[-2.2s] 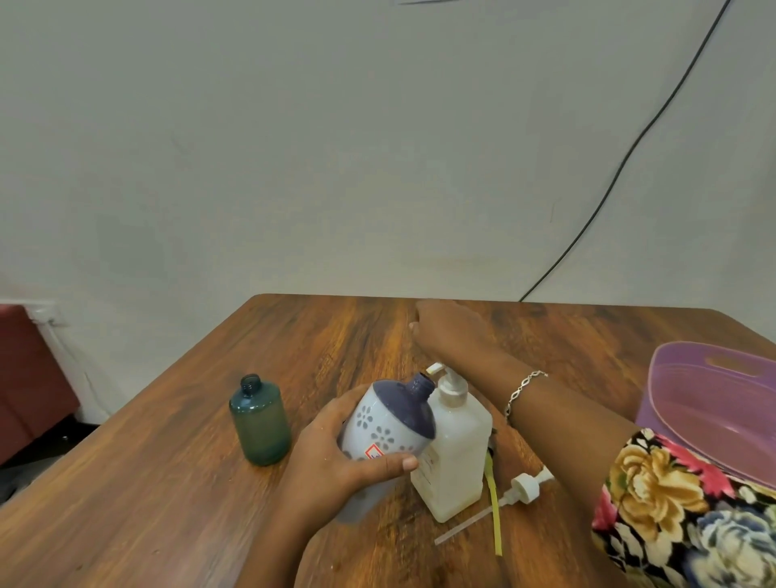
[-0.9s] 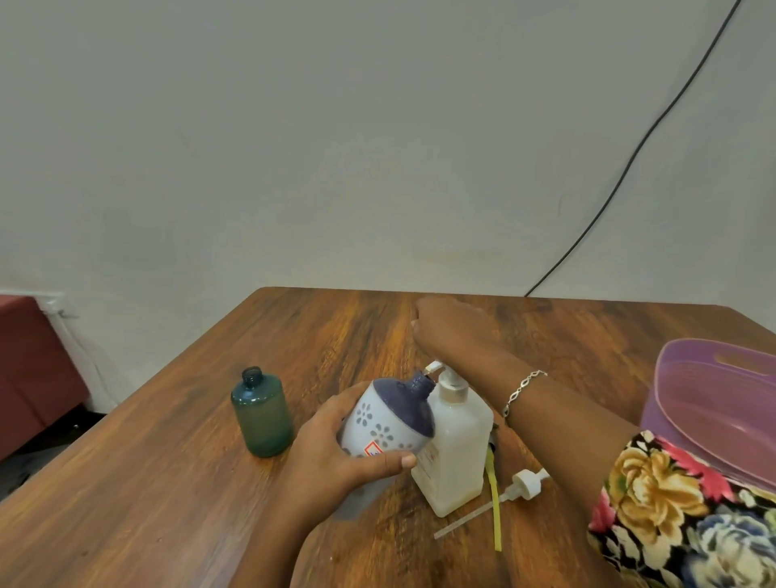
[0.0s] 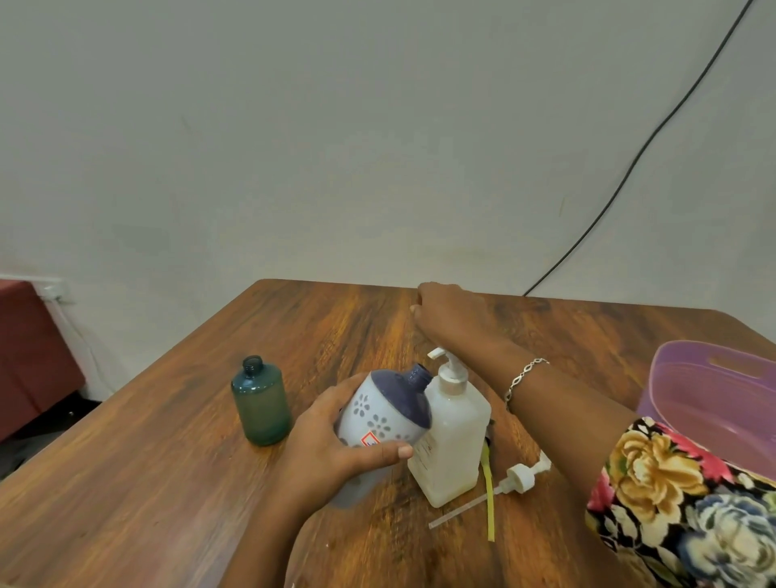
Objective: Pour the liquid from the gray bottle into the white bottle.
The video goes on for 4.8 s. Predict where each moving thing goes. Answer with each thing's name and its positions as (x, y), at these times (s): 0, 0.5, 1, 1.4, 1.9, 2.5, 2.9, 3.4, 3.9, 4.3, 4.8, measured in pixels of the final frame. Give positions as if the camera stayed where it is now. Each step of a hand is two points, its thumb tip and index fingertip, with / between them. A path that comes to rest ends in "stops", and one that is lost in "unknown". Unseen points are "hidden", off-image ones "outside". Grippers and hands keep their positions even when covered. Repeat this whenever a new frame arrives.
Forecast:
right hand: (418, 301)/(423, 305) (418, 302)/(421, 307) (416, 302)/(421, 305) (422, 315)/(422, 319) (423, 312)/(424, 316) (424, 312)/(423, 315) (424, 299)/(426, 299) (423, 298)/(424, 299) (427, 304)/(424, 306) (431, 320)/(426, 323) (436, 322)/(429, 324)

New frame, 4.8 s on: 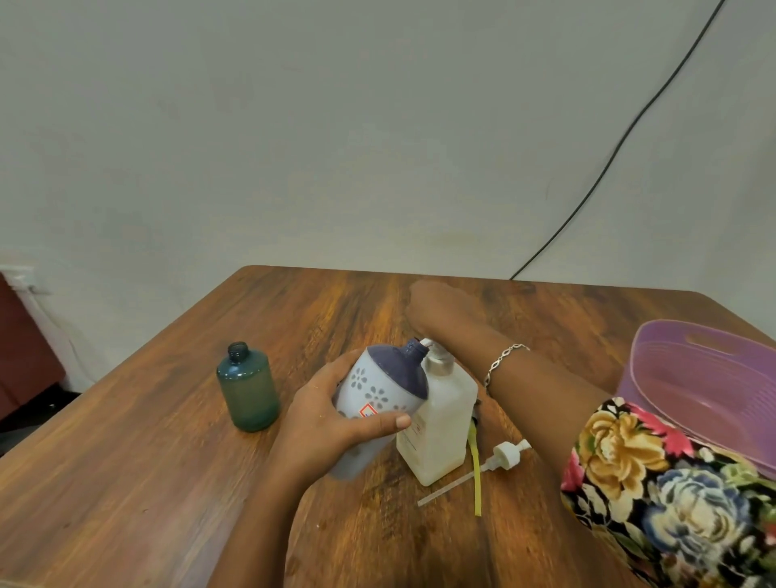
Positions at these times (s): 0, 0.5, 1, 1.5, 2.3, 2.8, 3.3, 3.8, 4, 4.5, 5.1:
right hand: (423, 306)/(417, 307) (429, 292)/(417, 293) (427, 286)/(416, 286) (418, 276)/(410, 276) (430, 289)/(420, 292) (425, 291)/(417, 294) (421, 283)/(415, 287) (417, 282)/(414, 287) (420, 289)/(417, 298) stops

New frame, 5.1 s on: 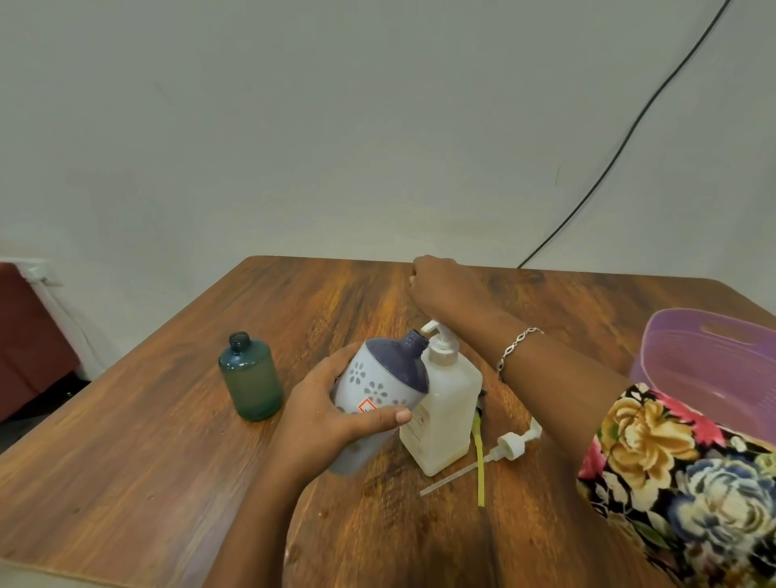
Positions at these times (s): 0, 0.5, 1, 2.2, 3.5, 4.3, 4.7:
right hand: (418, 276)/(417, 285) (416, 269)/(417, 276) (416, 267)/(417, 277) (417, 276)/(419, 284) (410, 273)/(414, 280) (398, 274)/(403, 295) (402, 274)/(419, 322)

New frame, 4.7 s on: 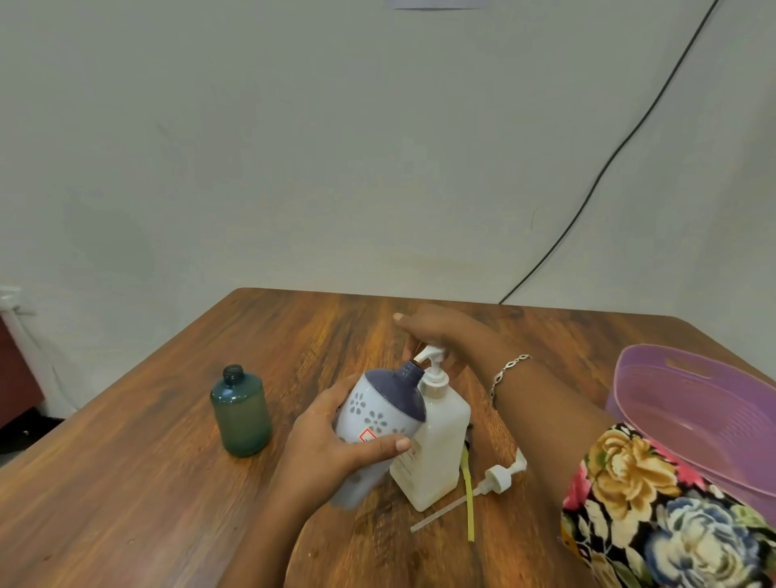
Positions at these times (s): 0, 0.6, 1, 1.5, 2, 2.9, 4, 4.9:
left hand: (406, 450)/(373, 375) (410, 453)/(380, 380) (410, 451)/(379, 381) (405, 452)/(374, 384) (405, 458)/(372, 385) (402, 460)/(373, 391) (409, 453)/(381, 389) (407, 449)/(381, 385)
right hand: (395, 310)/(410, 356) (390, 321)/(417, 349) (395, 333)/(415, 350) (392, 327)/(409, 339) (390, 323)/(410, 345) (393, 322)/(403, 349) (394, 319)/(409, 337) (388, 311)/(406, 331)

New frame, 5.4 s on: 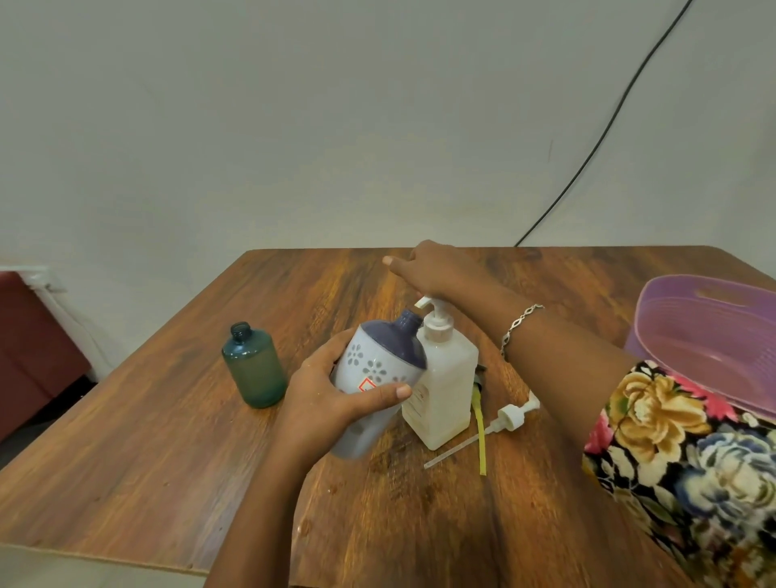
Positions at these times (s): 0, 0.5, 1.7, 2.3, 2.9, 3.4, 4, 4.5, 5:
left hand: (404, 392)/(379, 333) (403, 397)/(377, 334) (406, 392)/(382, 331) (404, 395)/(382, 335) (410, 395)/(387, 337) (414, 396)/(387, 340) (410, 403)/(385, 344) (409, 405)/(385, 348) (409, 409)/(385, 348)
right hand: (384, 254)/(411, 282) (382, 252)/(410, 278) (377, 260)/(399, 280) (380, 262)/(396, 284) (390, 267)/(403, 281) (393, 271)/(408, 287) (380, 263)/(406, 278) (376, 261)/(405, 281) (375, 262)/(396, 277)

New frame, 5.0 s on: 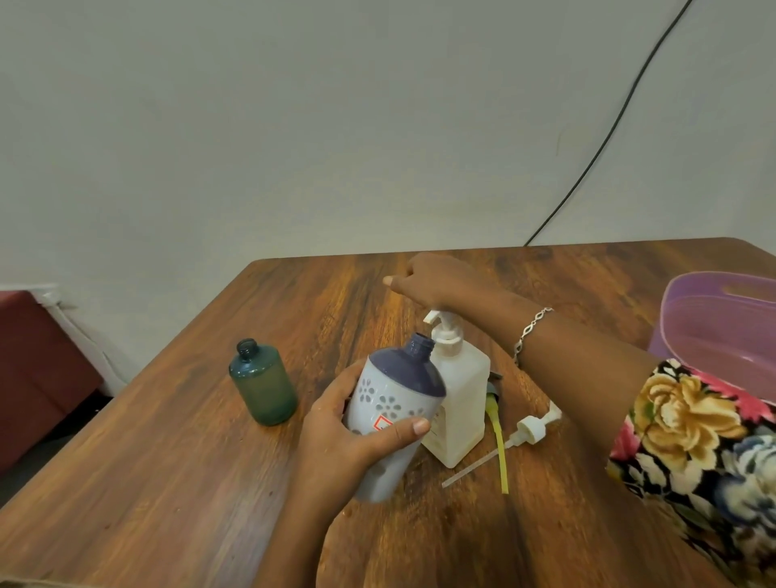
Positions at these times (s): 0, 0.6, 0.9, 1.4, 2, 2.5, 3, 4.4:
right hand: (383, 272)/(405, 286) (384, 269)/(410, 288) (387, 275)/(412, 293) (390, 273)/(417, 292) (386, 272)/(419, 292) (391, 275)/(421, 297) (394, 274)/(417, 295) (387, 261)/(421, 281)

